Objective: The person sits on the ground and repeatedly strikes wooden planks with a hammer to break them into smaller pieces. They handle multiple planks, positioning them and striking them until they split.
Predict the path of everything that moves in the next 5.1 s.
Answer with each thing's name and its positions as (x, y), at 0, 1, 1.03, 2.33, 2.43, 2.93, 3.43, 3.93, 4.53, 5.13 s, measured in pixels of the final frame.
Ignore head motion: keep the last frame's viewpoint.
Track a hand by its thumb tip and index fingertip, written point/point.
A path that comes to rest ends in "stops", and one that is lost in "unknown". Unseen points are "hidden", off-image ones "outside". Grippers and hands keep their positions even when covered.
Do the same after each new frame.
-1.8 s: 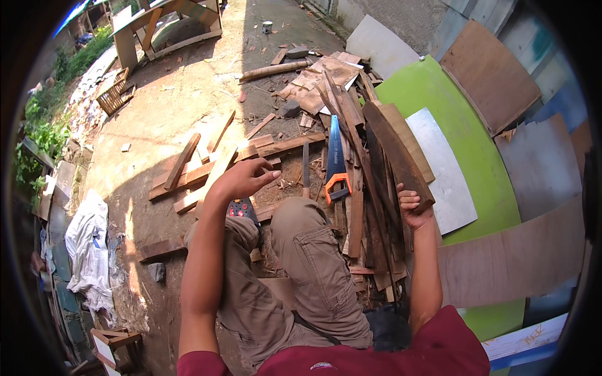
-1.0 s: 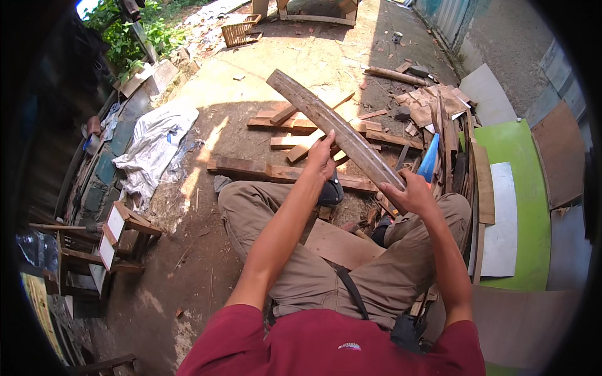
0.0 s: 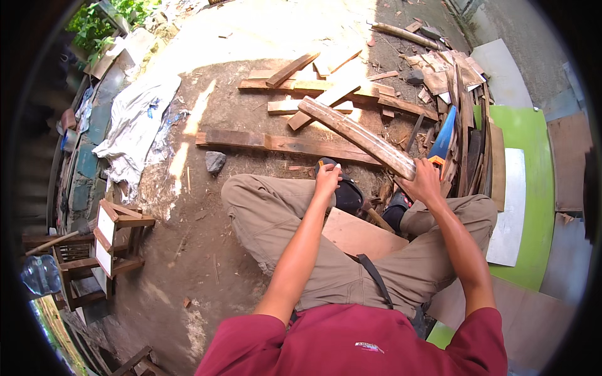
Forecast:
wooden plank with white streaks: (359, 137) (345, 102) (344, 103) (356, 136) (357, 137) (353, 105) (350, 110) stops
long wooden beam with a knot: (287, 145) (287, 145) (287, 145) (287, 145) (287, 145) (287, 145) (321, 123) (316, 123) (325, 154) (222, 64)
short dark wooden block: (228, 137) (228, 137) (228, 137) (228, 137) (228, 137) (228, 137) (228, 137) (228, 137) (225, 125) (248, 130)
left hand: (338, 165)/(334, 165) (323, 180)/(323, 187) (325, 181)/(323, 187) (285, 184)/(281, 189) (286, 183)/(282, 188) (282, 183)/(277, 188) (288, 185)/(284, 189) (290, 190)/(285, 192) (336, 185)/(319, 160) (267, 80)/(222, 58)
right hand: (401, 181)/(414, 160) (397, 89)/(395, 71) (394, 84)/(393, 68) (345, 135)/(366, 146) (345, 136)/(368, 144) (350, 113)/(358, 116) (369, 165)/(371, 153) (372, 164)/(374, 158) (371, 180)/(383, 181) (386, 149)/(394, 153)

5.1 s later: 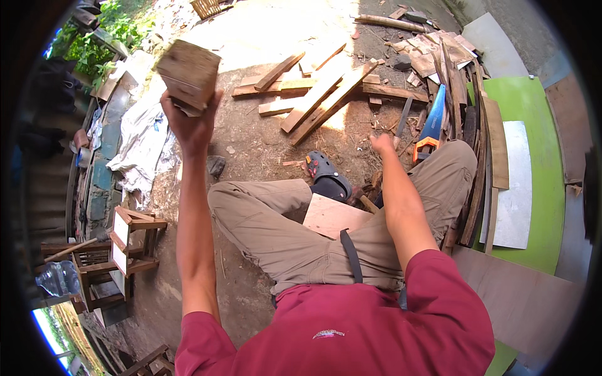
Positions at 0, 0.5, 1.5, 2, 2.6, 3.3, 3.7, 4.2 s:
long wooden beam with a knot: (191, 85) (179, 94) (160, 107) (155, 109) (165, 115) (173, 107) (163, 113) (172, 114)
short dark wooden block: (238, 136) (255, 138) (257, 142) (261, 153) (262, 159) (256, 147) (254, 143) (263, 152)
claw hammer with wooden handle: (368, 203) (367, 203) (235, 148) (220, 143) (246, 146) (234, 140) (236, 145) (245, 142)
left hand: (218, 92)/(180, 84) (137, 40)/(128, 36) (103, 81)/(116, 68) (86, 131)/(112, 72) (87, 133)/(117, 69) (88, 89)/(114, 59) (81, 106)/(105, 73) (82, 102)/(108, 68)
right hand: (369, 136)/(379, 140) (356, 196)/(371, 204) (258, 159)/(266, 155) (249, 150)/(266, 152) (269, 156)/(282, 159) (251, 149)/(254, 135) (257, 147)/(253, 138) (263, 150)/(263, 141)

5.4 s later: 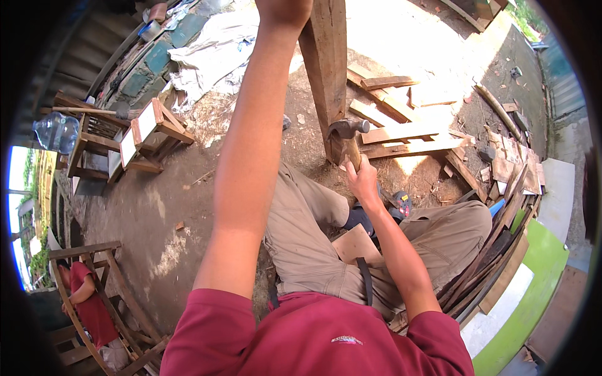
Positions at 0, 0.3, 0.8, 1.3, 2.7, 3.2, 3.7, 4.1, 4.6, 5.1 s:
long wooden beam with a knot: (326, 66) (326, 61) (308, 62) (305, 61) (279, 37) (299, 54) (288, 61) (268, 64) (260, 71) (246, 73)
short dark wooden block: (337, 150) (325, 150) (304, 141) (314, 141) (329, 114) (327, 138) (325, 144) (312, 144) (316, 152) (328, 158)
claw hammer with wooden handle: (352, 148) (355, 149) (357, 147) (352, 144) (329, 136) (352, 140) (335, 143) (318, 147) (312, 151) (351, 175)
left hand: outside outside outside outside outside outside outside outside outside (156, 8)/outside
right hand: (348, 161)/(353, 160) (351, 164)/(357, 160) (350, 157)/(356, 150) (351, 157)/(356, 151) (328, 148)/(331, 148) (348, 147)/(350, 146) (334, 160)/(337, 160) (317, 165)/(324, 162) (313, 172)/(323, 168) (346, 184)/(350, 179)

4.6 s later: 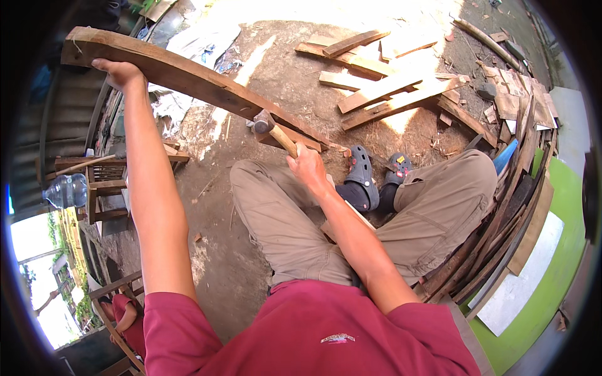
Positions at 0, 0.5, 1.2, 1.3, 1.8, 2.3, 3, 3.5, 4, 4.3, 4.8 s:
long wooden beam with a knot: (202, 85) (196, 89) (217, 80) (217, 81) (197, 81) (174, 113) (172, 117) (194, 152) (202, 167) (200, 180) (183, 153)
short dark wooden block: (282, 139) (301, 140) (316, 146) (318, 149) (317, 152) (306, 125) (289, 121) (265, 126) (287, 132) (284, 140) (298, 131)
claw hammer with wooden handle: (281, 138) (330, 151) (371, 145) (374, 144) (397, 150) (374, 121) (405, 68) (301, 173) (281, 137) (270, 142) (286, 132)
left hand: (95, 66)/(117, 53) (94, 78)/(112, 49) (103, 45)/(123, 26) (103, 46)/(124, 27) (78, 72)/(121, 33) (102, 135)/(128, 111) (103, 128)/(114, 127) (105, 155)/(128, 150) (118, 148)/(136, 140) (137, 175)/(155, 184) (129, 174)/(140, 167)
right hand: (287, 158)/(298, 152) (325, 161)/(330, 155) (365, 160)/(368, 160) (368, 159)/(372, 161) (385, 155)/(384, 168) (362, 128)/(370, 137) (407, 73)/(389, 82) (307, 160)/(314, 180) (265, 129)/(265, 147) (247, 132)/(251, 145) (278, 133)/(278, 143)

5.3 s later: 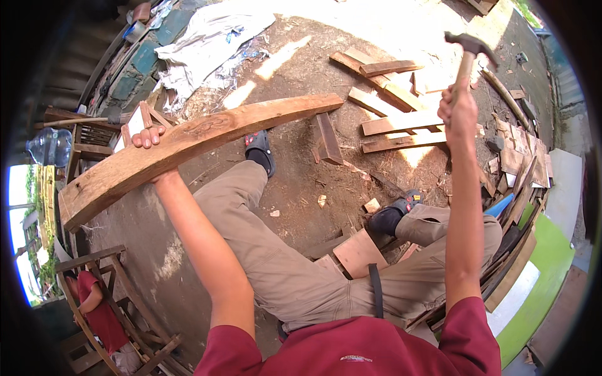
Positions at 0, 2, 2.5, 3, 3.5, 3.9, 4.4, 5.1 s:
long wooden beam with a knot: (202, 133) (228, 116) (264, 78) (270, 85) (274, 84) (249, 93) (257, 90) (254, 81)
short dark wooden block: (326, 138) (313, 184) (317, 166) (315, 163) (307, 161) stops
claw hammer with wooden handle: (464, 73) (342, 206) (365, 182) (358, 175) (352, 175) (338, 202) (333, 204) (366, 183)
left hand: (127, 147)/(138, 146) (135, 77)/(155, 57) (183, 5)/outside (176, 11)/outside (191, 4)/(220, 3) (156, 39)/(182, 19) (160, 32)/(189, 19) (172, 22)/(192, 19)
right hand: (462, 79)/(448, 90) (347, 199)/(335, 211) (361, 192)/(360, 194) (358, 185)/(360, 191) (356, 171)/(359, 168) (354, 196)/(358, 195) (344, 204)/(340, 197) (357, 188)/(360, 185)

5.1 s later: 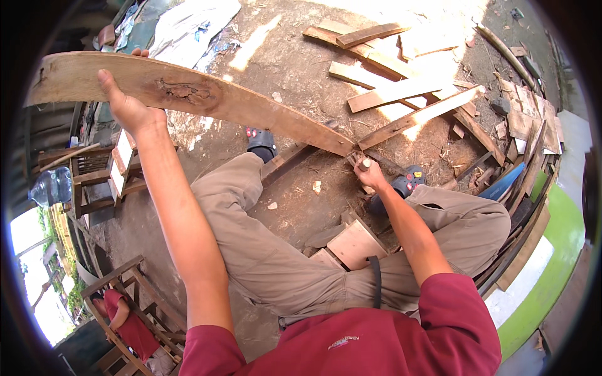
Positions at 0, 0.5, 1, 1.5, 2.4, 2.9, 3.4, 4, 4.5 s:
long wooden beam with a knot: (202, 96) (198, 97) (190, 79) (188, 80) (189, 76) (177, 85) (166, 116) (190, 116) (188, 122)
claw hammer with wooden handle: (362, 164) (353, 150) (356, 151) (364, 161) (356, 163) (352, 165) (339, 170) (338, 163) (330, 161)
left hand: (98, 77)/(123, 57) (104, 81)/(128, 62) (122, 60)/(139, 50) (124, 61)/(141, 49) (127, 55)/(146, 42) (118, 77)/(136, 58) (90, 126)/(110, 97) (81, 118)/(99, 94) (72, 116)/(91, 96)
right hand: (353, 170)/(356, 167) (347, 155)/(350, 158) (345, 155)/(353, 152) (364, 154)/(357, 153) (351, 156)/(352, 154) (351, 158)/(351, 155) (339, 163)/(338, 161) (338, 155)/(338, 154) (332, 151)/(332, 151)

